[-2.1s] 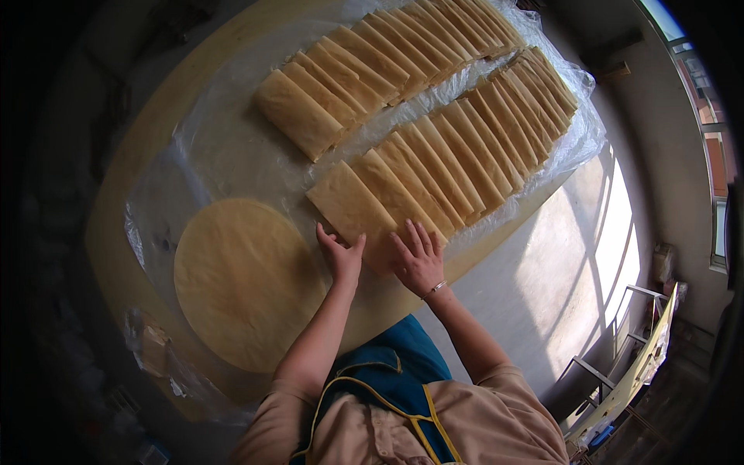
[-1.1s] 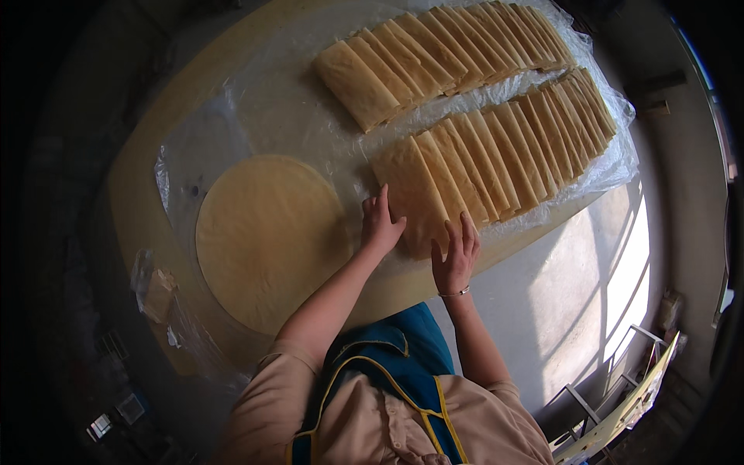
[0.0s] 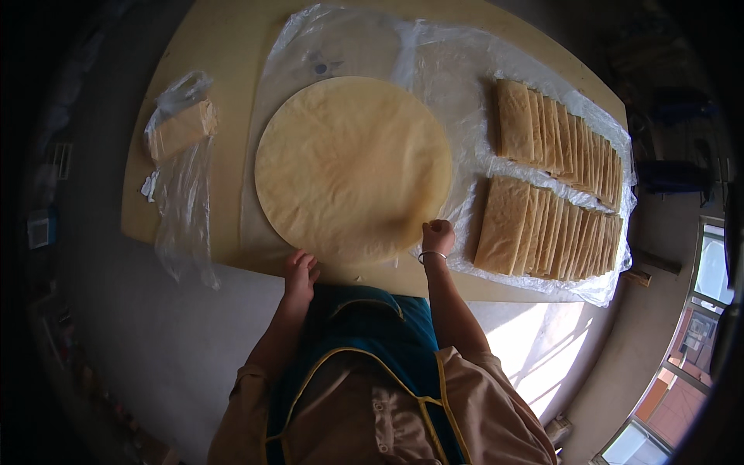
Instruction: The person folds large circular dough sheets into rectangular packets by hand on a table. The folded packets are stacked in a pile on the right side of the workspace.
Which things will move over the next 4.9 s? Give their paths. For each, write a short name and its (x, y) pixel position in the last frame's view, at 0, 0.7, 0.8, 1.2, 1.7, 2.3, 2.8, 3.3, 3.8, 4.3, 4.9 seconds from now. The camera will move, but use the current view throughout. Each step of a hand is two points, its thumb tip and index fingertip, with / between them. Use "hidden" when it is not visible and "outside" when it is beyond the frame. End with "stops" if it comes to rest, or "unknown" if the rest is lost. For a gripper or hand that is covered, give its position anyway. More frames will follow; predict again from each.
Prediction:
large round dough sheet: (353, 170) (350, 177) (349, 178) (354, 170) (357, 171) (361, 172) (361, 170) (362, 171) (360, 181) (357, 184) (336, 184)
left hand: (309, 255)/(306, 251) (332, 262)/(324, 241) (303, 247)/(287, 234) (281, 202)/(279, 198) (302, 216)/(295, 206) (338, 179)/(324, 149) (342, 176)/(325, 148) (323, 209)/(299, 201) (315, 206)/(310, 199) (353, 194)/(344, 180) (341, 167)/(337, 174)
right hand: (427, 224)/(435, 223) (430, 239)/(430, 240) (435, 238)/(436, 239) (432, 224)/(439, 220) (338, 250)/(343, 238) (366, 229)/(374, 231) (335, 259)/(337, 226) (438, 164)/(452, 149) (432, 175)/(445, 169) (429, 181)/(436, 181) (387, 182)/(385, 166)

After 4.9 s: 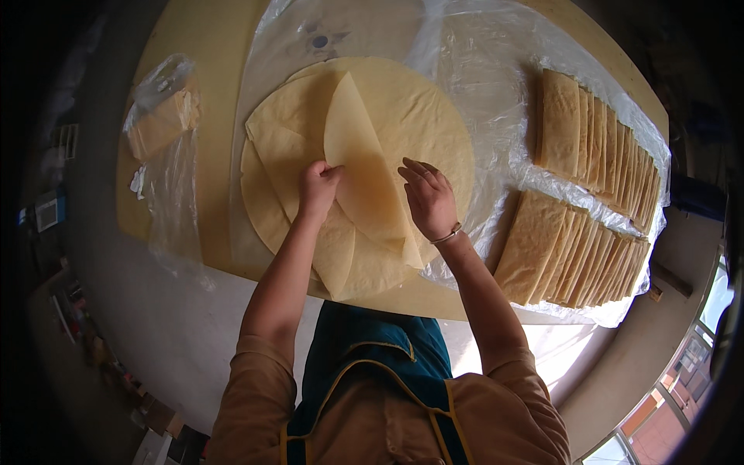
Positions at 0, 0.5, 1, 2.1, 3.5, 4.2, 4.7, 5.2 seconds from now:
left hand: (343, 164)/(338, 172) (341, 173)/(333, 172) (377, 143)/(372, 106) (330, 385)/(330, 381) (266, 377)/(267, 373) (175, 350)/(181, 350) (112, 325)/(114, 325) (104, 321)/(108, 322)

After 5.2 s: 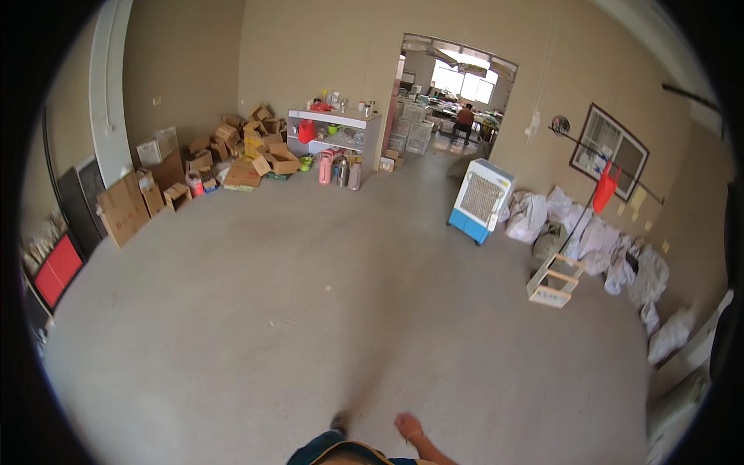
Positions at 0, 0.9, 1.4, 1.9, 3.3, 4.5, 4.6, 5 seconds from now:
left hand: outside (321, 274)/(314, 279) (376, 177)/(375, 178) (381, 170)/(377, 172) (441, 135)/(440, 136) (486, 140)/(486, 141) (486, 141)/(484, 142) (493, 143)/(492, 143)
right hand: (395, 425)/(398, 424) (405, 213)/(405, 214) (438, 229)/(439, 232) (426, 162)/(426, 165) (465, 159)/(465, 160) (501, 155)/(501, 155) (506, 152)/(506, 153) (514, 150)/(514, 151)

